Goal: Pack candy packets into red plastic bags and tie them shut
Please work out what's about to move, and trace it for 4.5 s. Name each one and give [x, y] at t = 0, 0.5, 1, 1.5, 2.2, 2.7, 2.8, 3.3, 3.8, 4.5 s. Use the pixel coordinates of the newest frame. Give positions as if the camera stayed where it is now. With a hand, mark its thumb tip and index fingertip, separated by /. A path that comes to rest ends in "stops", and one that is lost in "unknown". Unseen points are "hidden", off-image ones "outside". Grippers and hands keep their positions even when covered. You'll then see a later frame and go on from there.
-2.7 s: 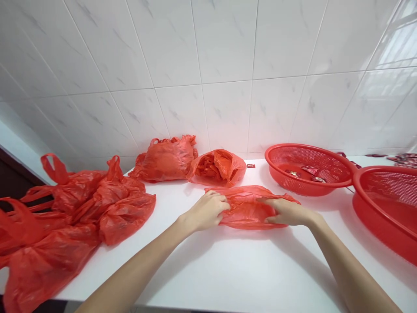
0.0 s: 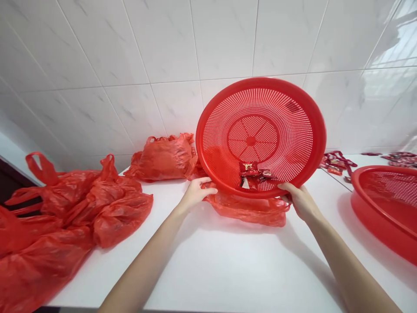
red plastic colander: [261, 138] [257, 139] [259, 136] [309, 136] [300, 167] stops
bunch of candy packets: [255, 176] [251, 182] [239, 210] [239, 210] [239, 210] [239, 210] [239, 210] [239, 210] [239, 210] [243, 210]
left hand: [219, 192]/[220, 182] [220, 196]/[217, 182] [219, 198]/[217, 182] [220, 200]/[220, 183] [221, 202]/[220, 186] [222, 202]/[221, 187] [223, 203]/[223, 188] [214, 204]/[218, 182] [223, 201]/[231, 194] [231, 213]/[230, 203]
right hand: [279, 186]/[291, 192] [281, 183]/[284, 187] [283, 182]/[289, 191] [292, 175]/[298, 180] [311, 175]/[312, 182] [303, 182]/[302, 191] [297, 186]/[295, 187] [261, 234]/[252, 203] [253, 218]/[261, 226] [262, 202]/[250, 197]

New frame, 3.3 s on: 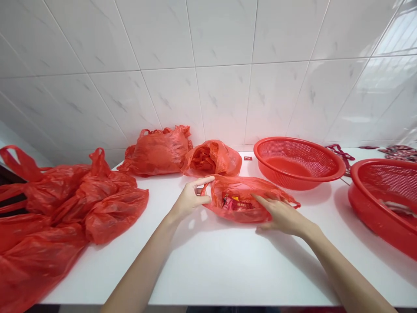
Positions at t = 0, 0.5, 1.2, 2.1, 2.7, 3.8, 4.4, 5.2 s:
left hand: [211, 199]/[215, 176] [220, 197]/[229, 189] [229, 207]/[228, 198] [233, 212]/[233, 192] [233, 214]/[239, 199] [239, 198]/[240, 200] [228, 197]/[231, 189] [226, 211]/[226, 195]
right hand: [259, 228]/[250, 198] [251, 213]/[259, 221] [260, 196]/[248, 191] [243, 217]/[237, 199] [250, 208]/[238, 203] [241, 211]/[237, 201] [255, 200]/[243, 191] [258, 200]/[246, 195]

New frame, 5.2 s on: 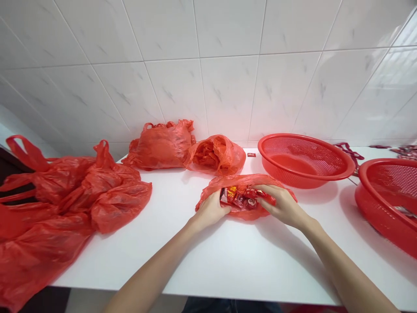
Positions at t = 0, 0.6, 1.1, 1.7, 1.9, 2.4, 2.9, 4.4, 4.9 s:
red plastic bag: [244, 195] [244, 195] [244, 195] [244, 195] [245, 199] [237, 192] [224, 195] [245, 190] [250, 190]
bunch of candy packets: [239, 197] [239, 195] [241, 198] [246, 198] [246, 198] [237, 221] hidden [244, 211] [244, 200]
left hand: [227, 206]/[228, 190] [226, 192]/[227, 182] [233, 194]/[231, 187] [215, 211]/[221, 199] [203, 210]/[203, 205] [164, 98]/[166, 108] [184, 118]/[182, 124] [228, 119]/[219, 121] [203, 185]/[209, 145]
right hand: [260, 197]/[249, 191] [250, 197]/[244, 189] [247, 189]/[246, 189] [284, 195]/[289, 180] [284, 202]/[287, 205] [325, 101]/[326, 111] [286, 115]/[289, 127] [274, 154]/[265, 157] [277, 162]/[270, 165]

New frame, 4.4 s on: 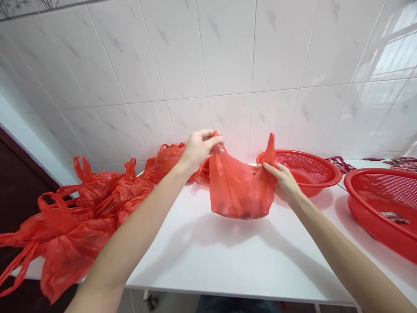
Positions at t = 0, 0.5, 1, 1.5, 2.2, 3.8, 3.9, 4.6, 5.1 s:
red plastic bag: [241, 189] [248, 194] [253, 193] [249, 197] [249, 198] [244, 215] [244, 212] [241, 185] [243, 195]
bunch of candy packets: [242, 208] [245, 205] [246, 209] [248, 214] [248, 210] hidden hidden hidden hidden
left hand: [228, 140]/[222, 142] [211, 187]/[215, 159] [226, 174]/[226, 174] [216, 173]/[215, 172] [218, 172]/[218, 174] unknown
right hand: [262, 163]/[258, 167] [268, 171]/[264, 174] [280, 167]/[269, 171] [275, 169]/[270, 173] [285, 167]/[285, 180] [269, 228]/[265, 229] [270, 217]/[270, 228] [269, 195]/[264, 201] [261, 212]/[254, 208]

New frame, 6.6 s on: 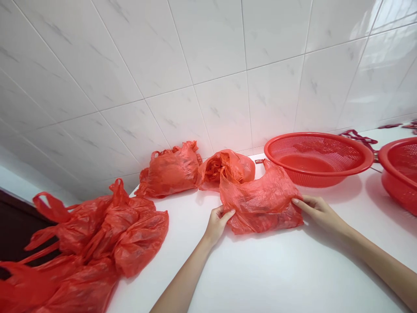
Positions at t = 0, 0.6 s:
left hand: [237, 209]/[237, 212] [237, 213]/[234, 204]

